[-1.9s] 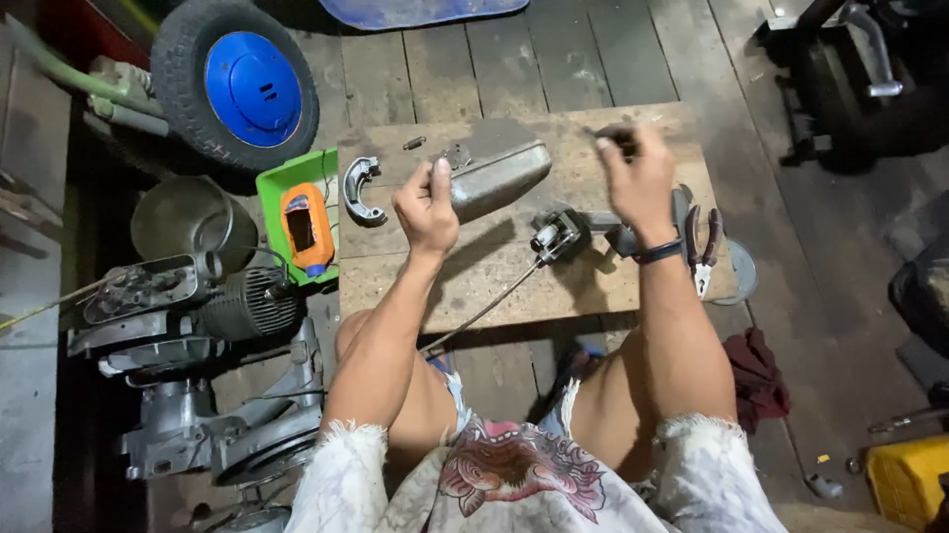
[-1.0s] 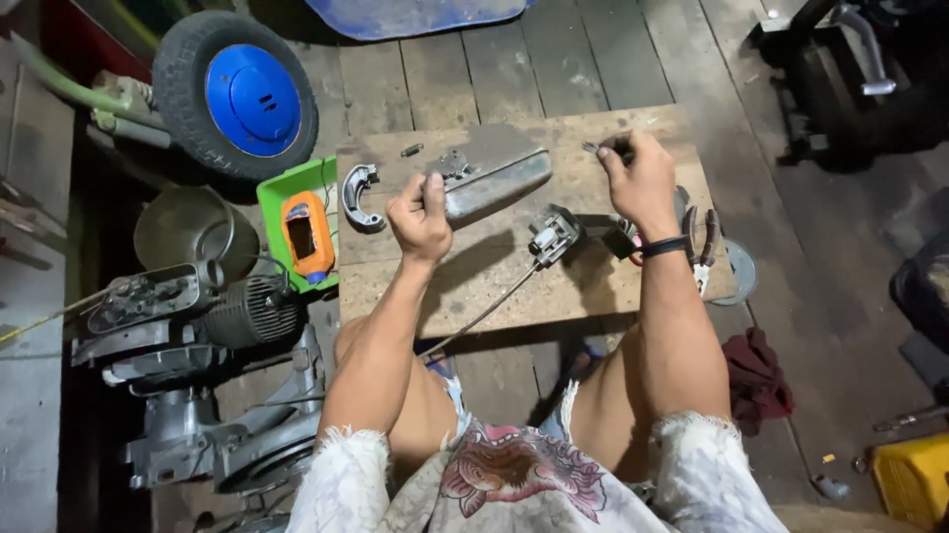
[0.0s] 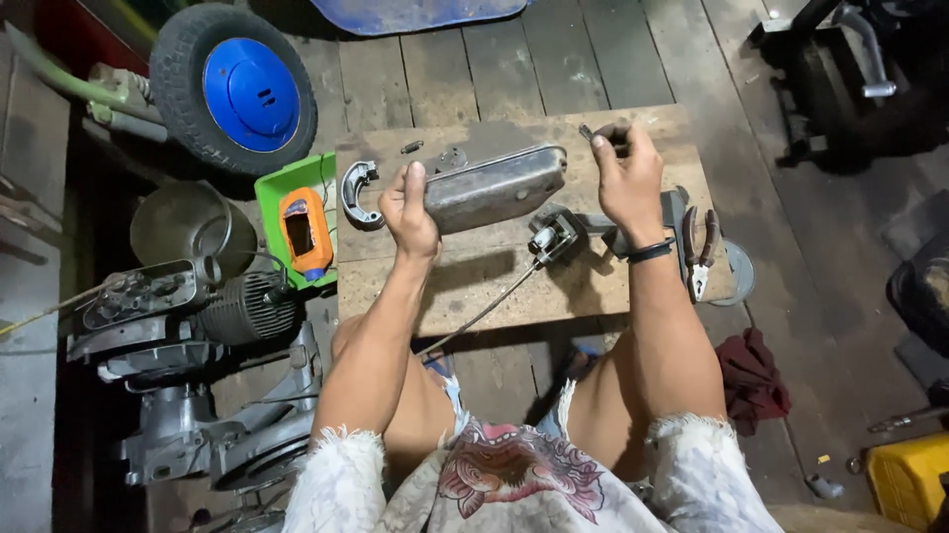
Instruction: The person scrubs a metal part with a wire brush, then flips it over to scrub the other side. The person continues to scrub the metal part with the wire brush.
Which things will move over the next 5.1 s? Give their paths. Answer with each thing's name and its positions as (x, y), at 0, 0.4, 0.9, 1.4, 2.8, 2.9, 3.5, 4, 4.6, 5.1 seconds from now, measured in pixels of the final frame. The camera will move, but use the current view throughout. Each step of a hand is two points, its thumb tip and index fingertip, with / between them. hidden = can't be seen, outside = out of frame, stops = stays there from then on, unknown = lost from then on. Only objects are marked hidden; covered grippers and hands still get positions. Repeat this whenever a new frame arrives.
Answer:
gray metal cover: (494, 188) (491, 185) (485, 184) (480, 211) (511, 206) (511, 207) (509, 205) (493, 198) (489, 188) (488, 190)
small wire brush: (599, 138) (596, 139) (588, 142) (580, 147) hidden hidden hidden (539, 162) (533, 181) (515, 195)
left hand: (413, 166)/(423, 195) (407, 159)/(420, 177) (413, 155)/(424, 178) (421, 162)/(464, 190) (526, 222)/(492, 175) (524, 221)/(490, 177) (526, 218)/(491, 162) (524, 209)/(490, 181) (515, 210)/(483, 189) (508, 211)/(480, 199)
right hand: (596, 138)/(598, 134) (597, 138)/(596, 137) (591, 142)/(591, 140) (583, 145)/(581, 142) (533, 160)/(530, 161) (530, 159)/(528, 159) (531, 166)/(526, 165) (536, 160)/(544, 139) (528, 183)/(527, 178) (509, 191)/(508, 190)

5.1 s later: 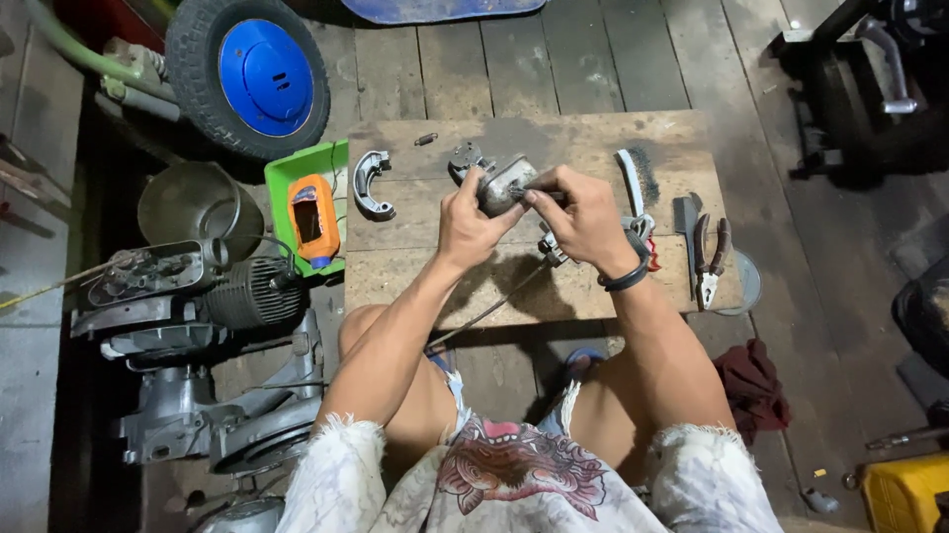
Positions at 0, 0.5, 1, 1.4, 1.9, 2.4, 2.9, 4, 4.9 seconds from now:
small wire brush: (534, 191) (532, 187) (559, 182) (544, 187) (555, 169) (548, 182) (541, 176) hidden (532, 183)
right hand: (528, 187)/(526, 186) (542, 182)/(556, 193) (549, 179)/(552, 176) (537, 189)/(544, 184) (554, 165)/(558, 164) (533, 181)/(541, 179) (541, 176)/(549, 175) (531, 175)/(545, 185) (523, 185)/(533, 188)

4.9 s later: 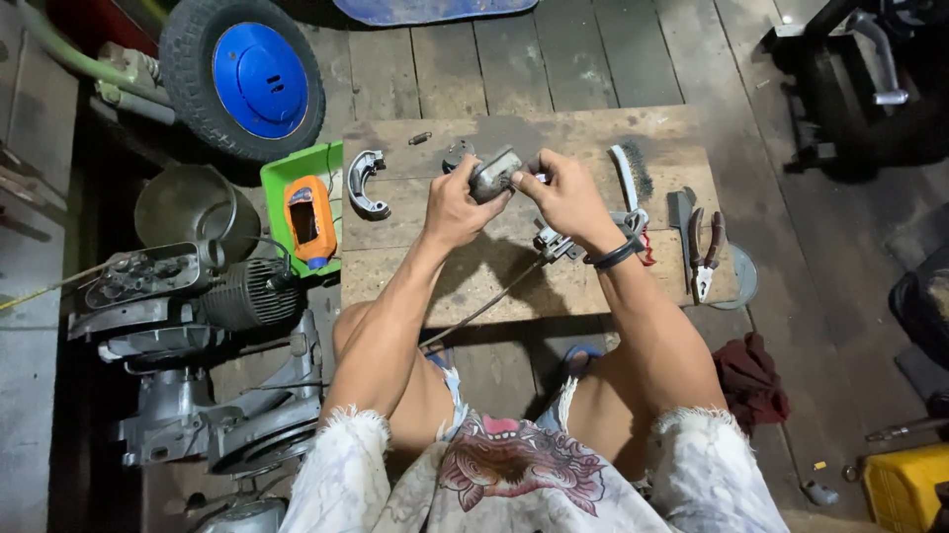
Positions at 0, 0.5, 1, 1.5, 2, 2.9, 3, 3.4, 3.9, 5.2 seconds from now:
small wire brush: (523, 178) (528, 176) (534, 174) (537, 169) (540, 164) (537, 164) (537, 164) (536, 164) hidden (530, 167)
right hand: (515, 179)/(524, 182) (529, 183)/(531, 189) (526, 170)/(531, 175) (522, 184)/(534, 183) (536, 159)/(540, 164) (525, 175)/(536, 180) (525, 164)/(536, 168) (525, 160)/(532, 163) (525, 156)/(531, 168) (520, 163)/(526, 168)

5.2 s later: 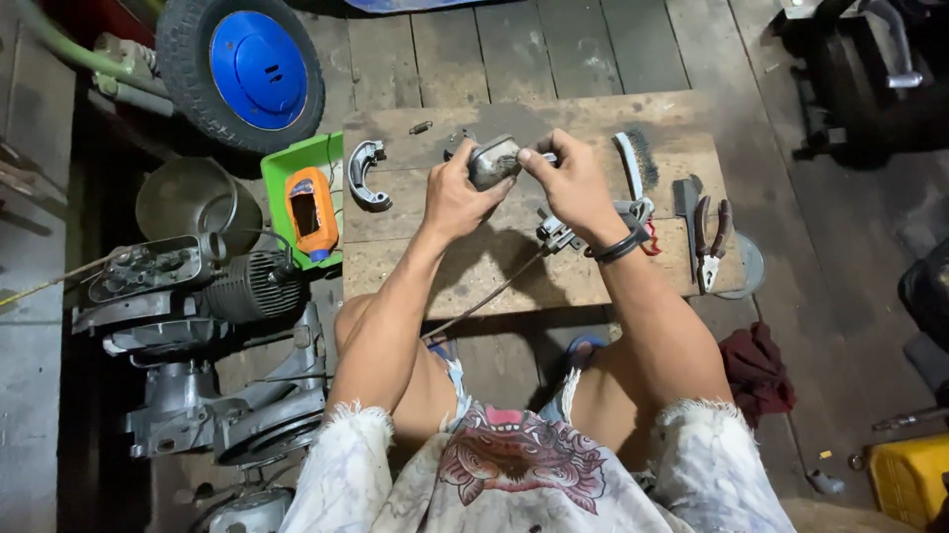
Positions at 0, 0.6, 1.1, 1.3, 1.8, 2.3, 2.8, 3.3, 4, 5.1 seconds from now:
gray metal cover: (494, 163) (502, 182) (502, 179) (508, 183) (510, 186) (508, 171) (505, 172) (505, 180) (500, 170) (459, 178)
small wire brush: (532, 157) (547, 161) (559, 164) (547, 169) (548, 165) (549, 161) (534, 166) (538, 161) (544, 153) (483, 171)
left hand: (511, 185)/(485, 166) (512, 202)/(492, 187) (526, 190)/(501, 170) (538, 195)/(513, 173) (523, 209)/(505, 187) (527, 191)/(505, 165) (534, 194)/(509, 169) (520, 205)/(503, 180) (525, 184)/(504, 159) (493, 184)/(467, 166)
right hand: (522, 152)/(529, 158) (527, 174)/(537, 180) (548, 159)/(557, 160) (538, 162)/(543, 164) (539, 179)/(548, 185) (539, 157)/(548, 161) (527, 158)/(533, 168) (531, 173)/(541, 178) (551, 156)/(549, 139) (488, 170)/(487, 166)

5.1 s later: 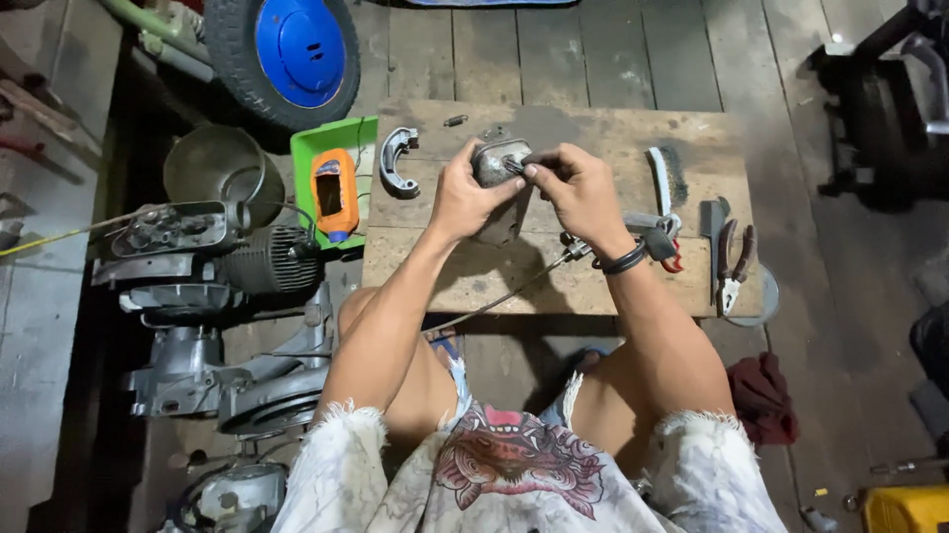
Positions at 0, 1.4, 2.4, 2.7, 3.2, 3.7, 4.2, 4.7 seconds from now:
gray metal cover: (501, 170) (512, 176) (488, 174) (490, 167) (476, 167) (478, 169) (489, 170) (492, 170)
small wire brush: (526, 166) (537, 174) (518, 174) (532, 157) (525, 152) (501, 162) (513, 161) (525, 161)
left hand: (534, 180)/(510, 160) (516, 202)/(501, 181) (504, 198)/(482, 179) (503, 192)/(483, 177) (499, 176)/(473, 156) (508, 185)/(483, 164) (497, 198)/(480, 179) (515, 187)/(495, 161)
right hand: (531, 166)/(531, 162) (543, 176)/(552, 176) (513, 174)/(521, 172) (542, 155)/(544, 159) (526, 147)/(528, 147) (503, 159)/(504, 160) (512, 167)/(524, 176) (527, 158)/(530, 160)

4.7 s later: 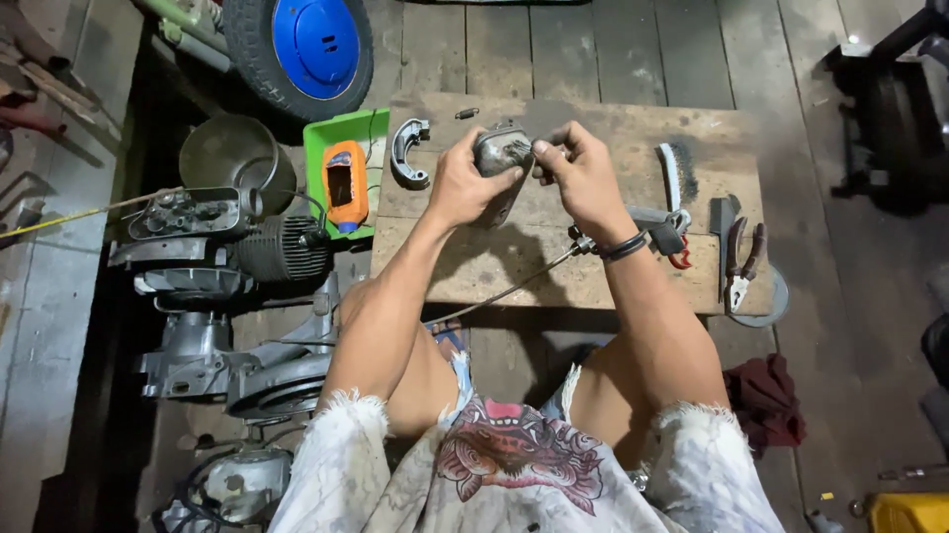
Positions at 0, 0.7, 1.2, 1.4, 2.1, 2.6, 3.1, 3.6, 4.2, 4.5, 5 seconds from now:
gray metal cover: (503, 157) (520, 162) (606, 161) (628, 170) (604, 157) (511, 163) (460, 151) (466, 151) (475, 151) (474, 151) (487, 162)
small wire brush: (535, 148) (556, 148) (635, 172) (657, 180) (629, 162) (539, 161) (520, 146) (502, 148) (525, 142) (501, 148) (517, 163)
left hand: (525, 174)/(506, 149) (530, 189)/(514, 167) (616, 186)/(601, 161) (640, 190)/(623, 168) (624, 183)/(605, 153) (515, 190)/(499, 165) (479, 168)/(455, 147) (490, 169)/(462, 144) (499, 169)/(474, 145) (500, 171)/(475, 149) (500, 186)/(478, 165)
right hand: (538, 145)/(541, 148) (569, 149)/(573, 157) (631, 168)/(634, 172) (657, 179)/(662, 176) (632, 160)/(631, 160) (536, 166)/(548, 163) (518, 143)/(518, 145) (502, 144)/(502, 144) (521, 133)/(528, 139) (507, 142)/(505, 148) (513, 162)/(528, 162)

